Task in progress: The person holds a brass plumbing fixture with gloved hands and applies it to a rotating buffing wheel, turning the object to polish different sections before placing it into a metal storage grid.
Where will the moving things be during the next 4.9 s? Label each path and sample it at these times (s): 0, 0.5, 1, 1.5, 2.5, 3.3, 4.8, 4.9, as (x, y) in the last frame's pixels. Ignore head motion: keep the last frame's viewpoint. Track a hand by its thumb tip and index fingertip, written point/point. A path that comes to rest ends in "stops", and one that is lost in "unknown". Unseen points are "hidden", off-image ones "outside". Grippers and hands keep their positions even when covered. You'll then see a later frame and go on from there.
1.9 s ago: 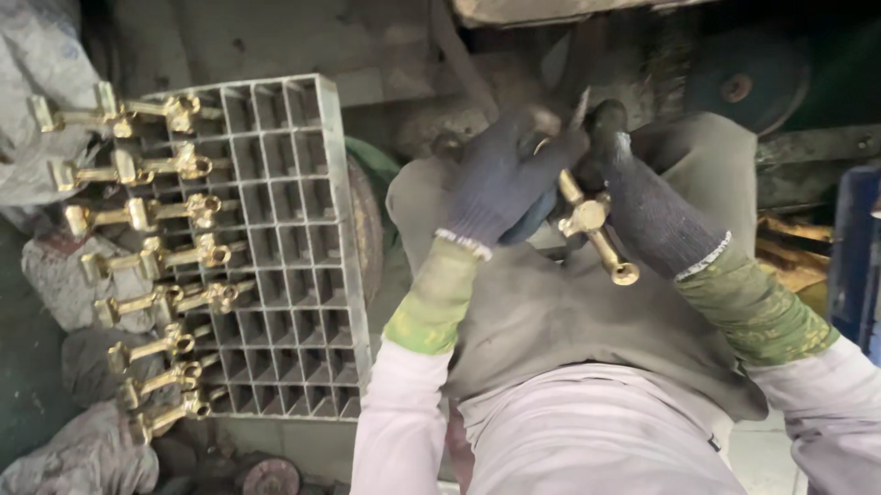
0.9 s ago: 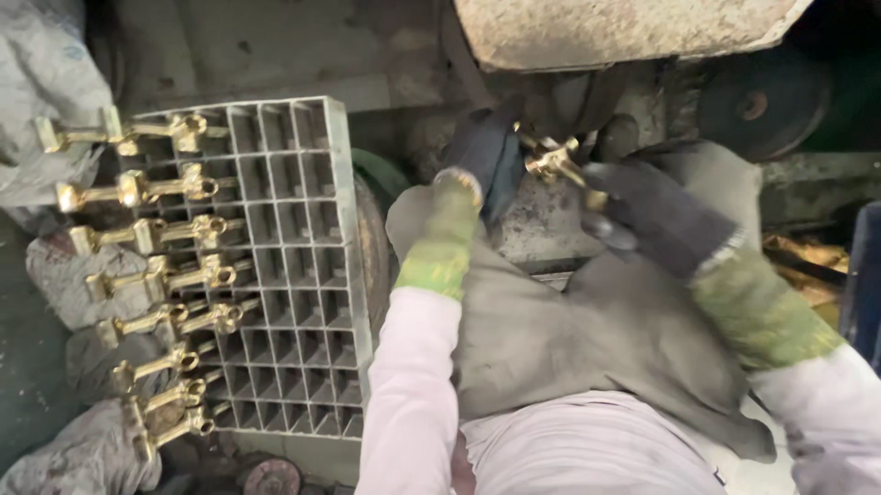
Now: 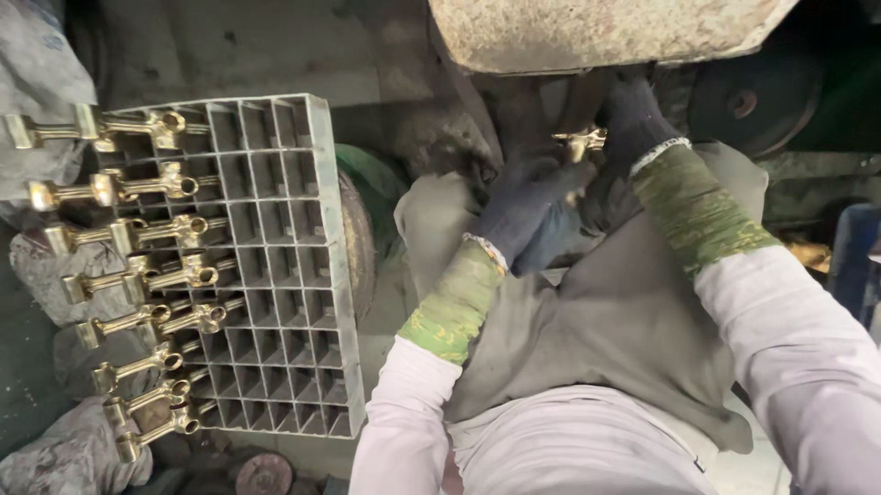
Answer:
brass plumbing fixture: (580, 140) (570, 154) (579, 153) (554, 159) (611, 215) (595, 156) (628, 146) (631, 146)
dark blue cloth rag: (551, 237) (512, 205) (524, 195) (497, 209) (519, 247) (524, 199) (564, 194) (567, 193)
left hand: (581, 178)/(571, 194) (500, 139)/(509, 148) (509, 130)/(517, 139) (481, 144)/(497, 155) (530, 195)/(533, 177) (512, 120)/(527, 134) (534, 127)/(561, 140) (539, 127)/(567, 140)
right hand: (591, 103)/(581, 82) (614, 154)/(632, 123) (613, 143)/(644, 112) (603, 166)/(610, 116) (679, 221)/(666, 205) (642, 132)/(631, 142) (678, 119)/(664, 126) (682, 124)/(673, 131)

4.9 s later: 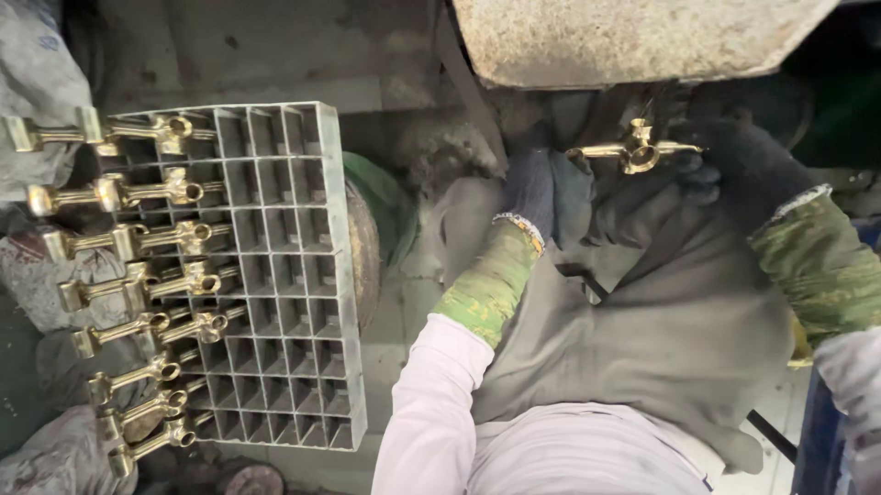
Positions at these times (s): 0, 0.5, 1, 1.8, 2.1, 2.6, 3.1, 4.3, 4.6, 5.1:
brass plumbing fixture: (637, 150) (686, 259) (615, 155) (626, 168) (628, 166) (629, 153) (641, 156) (561, 143) (547, 152) (556, 164)
dark blue cloth rag: (571, 195) (557, 262) (539, 201) (541, 218) (550, 203) (560, 208) (571, 206) (497, 205) (484, 210) (494, 218)
left hand: (545, 129)/(573, 142) (599, 289)/(585, 212) (535, 137)/(533, 126) (523, 143)/(526, 137) (530, 140)/(528, 123) (536, 136)/(557, 146) (553, 134)/(576, 160) (478, 132)/(490, 141) (473, 130)/(488, 152) (485, 164)/(484, 149)
right hand: (689, 129)/(680, 136) (763, 252)/(760, 251) (665, 157)/(675, 137) (682, 165)/(680, 155) (674, 164)/(691, 154) (679, 126)/(658, 126) (689, 137)/(675, 143) (635, 125)/(628, 119) (614, 147)/(609, 137) (641, 147)/(636, 130)

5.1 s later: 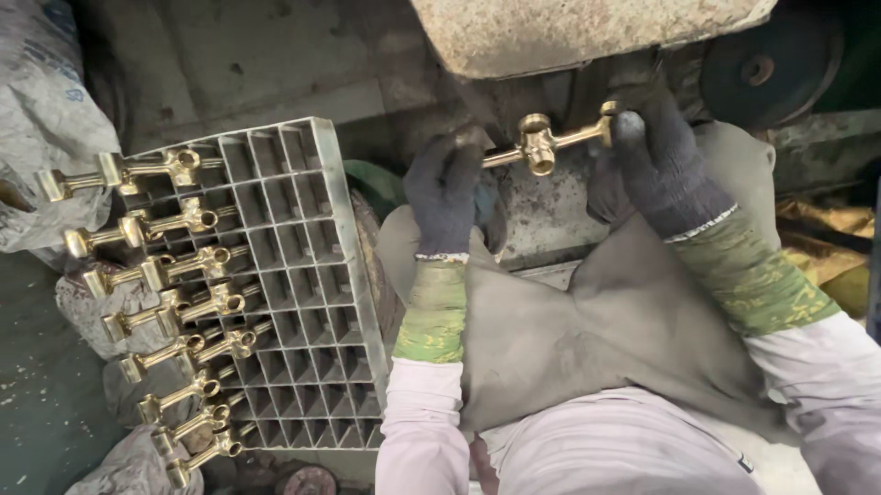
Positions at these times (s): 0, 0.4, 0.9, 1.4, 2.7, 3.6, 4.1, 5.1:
brass plumbing fixture: (538, 144) (522, 146) (506, 147) (553, 273) (537, 154) (518, 144) (513, 179) (606, 243)
dark blue cloth rag: (485, 206) (478, 211) (468, 207) hidden (475, 219) (475, 205) (473, 246) (505, 272)
left hand: (469, 154)/(466, 139) (459, 142)/(462, 130) (451, 146)/(460, 142) (535, 349)/(477, 283) (459, 141)/(478, 152) (456, 132)/(471, 128) (451, 186)/(454, 179) (539, 213)/(542, 183)
right hand: (621, 115)/(616, 99) (591, 138)/(595, 118) (574, 139)/(574, 142) (633, 177)/(600, 211) (608, 119)/(593, 133) (582, 141)/(580, 136) (594, 135)/(588, 159) (587, 290)/(591, 240)

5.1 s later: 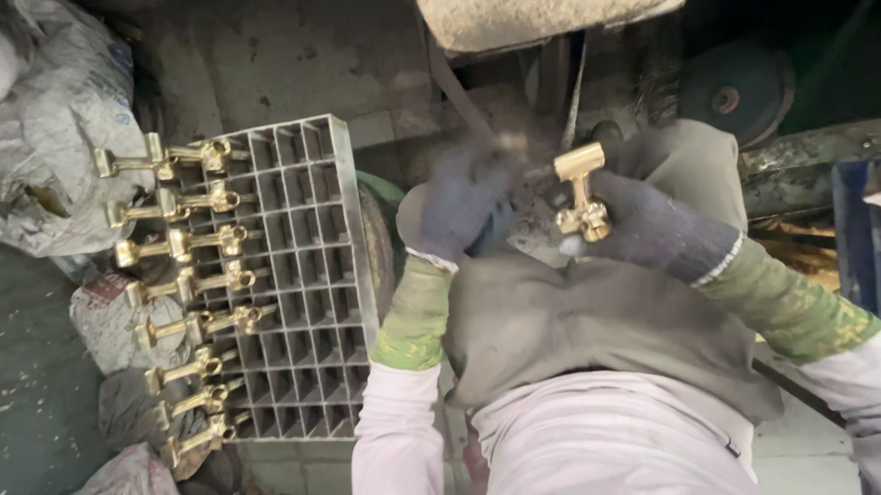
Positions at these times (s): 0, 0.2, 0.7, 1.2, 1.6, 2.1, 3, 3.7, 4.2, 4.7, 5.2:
brass plumbing fixture: (585, 213) (561, 168) (550, 146) (552, 148) (541, 149) (606, 189) (562, 156) (553, 172) (542, 145) (473, 250) (194, 415)
dark blue cloth rag: (493, 228) (530, 201) (521, 188) (518, 192) (515, 196) (545, 263) (530, 192) (528, 201) (512, 197) (463, 306) hidden
left hand: (520, 171)/(522, 148) (541, 155)/(535, 152) (533, 124)/(543, 125) (537, 139)/(534, 148) (519, 135)/(529, 140) (542, 192)/(564, 198) (545, 130)/(551, 141) (537, 144)/(535, 154) (512, 130)/(526, 136) (484, 230)/(463, 217) (271, 362)/(232, 333)
right hand: (570, 257)/(572, 212) (556, 205)/(556, 169) (544, 183)/(535, 170) (561, 189)/(552, 169) (540, 189)/(529, 183) (603, 196)/(616, 153) (552, 193)/(540, 171) (557, 203)/(540, 172) (551, 186)/(544, 181) (523, 247)/(512, 210) (486, 235)/(479, 199)

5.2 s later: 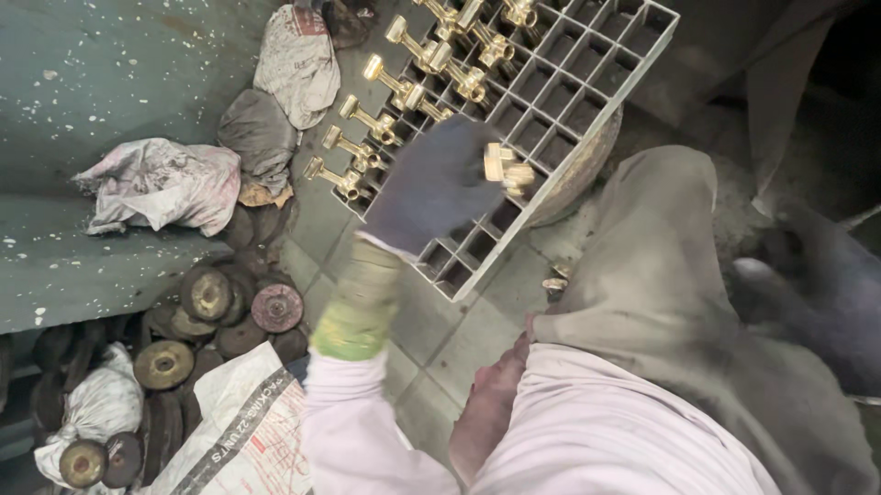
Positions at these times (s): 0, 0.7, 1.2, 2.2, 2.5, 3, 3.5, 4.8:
brass plumbing fixture: (509, 170) (429, 147) (476, 98) hidden hidden (451, 173) stops
brass plumbing fixture: hidden hidden hidden outside outside outside (874, 332) outside
dark blue cloth rag: hidden hidden hidden hidden hidden hidden (744, 326) (782, 259)
left hand: (506, 189)/(500, 136) (392, 135)/(415, 107) (458, 86)/(452, 48) (764, 207)/(768, 164) (721, 187)/(727, 152) (807, 342)/(847, 306) (793, 293)/(806, 282) (829, 205)/(832, 200)
right hand: (739, 270)/(756, 236) (805, 296)/(794, 302) unknown

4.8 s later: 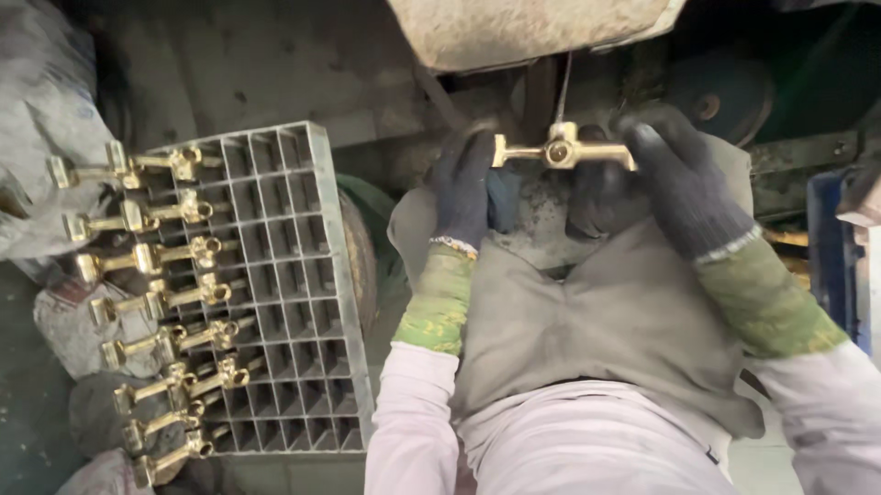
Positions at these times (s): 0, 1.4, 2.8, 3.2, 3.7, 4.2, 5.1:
brass plumbing fixture: (562, 148) (575, 203) (557, 136) (570, 133) (550, 151) (537, 140) (547, 173)
left hand: (487, 145)/(490, 135) (536, 240)/(516, 216) (493, 131)/(500, 139) (499, 135)/(504, 135) (502, 134)/(518, 138) (483, 136)/(491, 139) (505, 115)/(500, 107)
right hand: (642, 140)/(628, 138) (614, 217)/(593, 206) (594, 161)/(572, 127) (622, 93)/(614, 99) (621, 134)/(617, 128) (586, 133)/(585, 122) (583, 229)/(572, 184)

